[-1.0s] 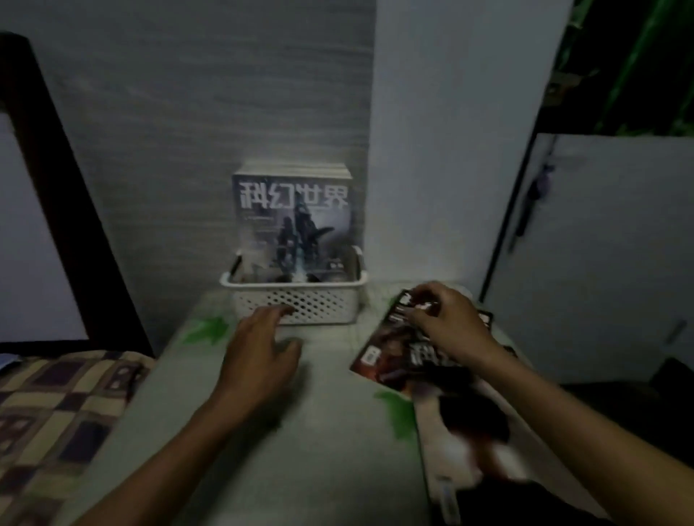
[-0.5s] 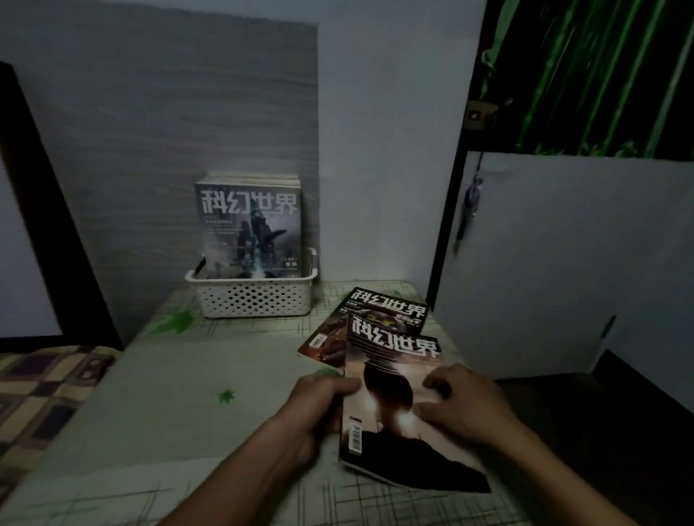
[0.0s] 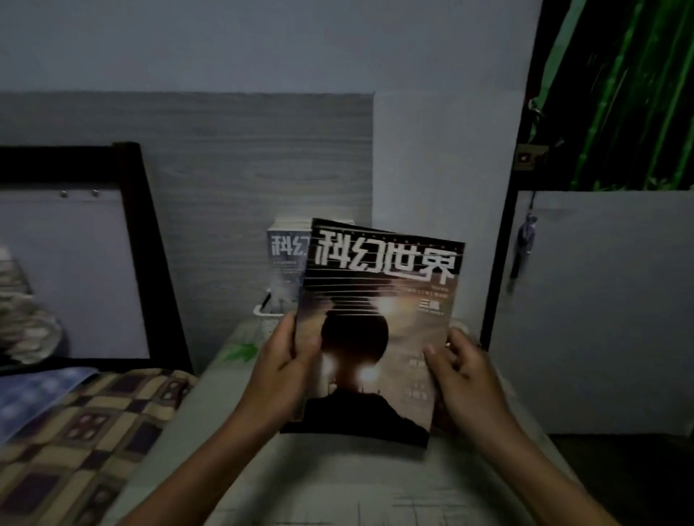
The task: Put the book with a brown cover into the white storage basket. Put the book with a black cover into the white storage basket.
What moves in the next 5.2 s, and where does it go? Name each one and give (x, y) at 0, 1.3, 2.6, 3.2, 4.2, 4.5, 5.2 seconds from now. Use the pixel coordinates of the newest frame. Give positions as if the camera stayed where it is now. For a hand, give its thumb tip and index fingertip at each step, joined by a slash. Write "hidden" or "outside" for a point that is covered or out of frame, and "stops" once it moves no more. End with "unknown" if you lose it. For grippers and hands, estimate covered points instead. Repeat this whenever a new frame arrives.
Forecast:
brown-cover magazine with a dark sphere: (371, 331) (311, 271) (313, 282) (313, 282) hidden hidden hidden
black-cover magazine with a robot: (413, 362) (413, 362) (411, 347) (314, 242) (314, 280) (310, 280) (291, 279)
white perforated storage basket: (271, 321) (271, 321) (271, 321) (271, 321) (271, 321) (271, 321) (257, 295)
left hand: (317, 331)/(318, 302) (278, 287)/(274, 285) (367, 354)/(370, 344) (269, 263)/(270, 252) (295, 312)/(290, 282) (277, 303)/(264, 282) (262, 336)/(247, 307)
right hand: (426, 345)/(416, 332) (352, 280)/(355, 285) (439, 360)/(438, 367) (351, 243)/(356, 242) (321, 310)/(329, 281) (332, 299)/(344, 275) (320, 330)/(329, 302)

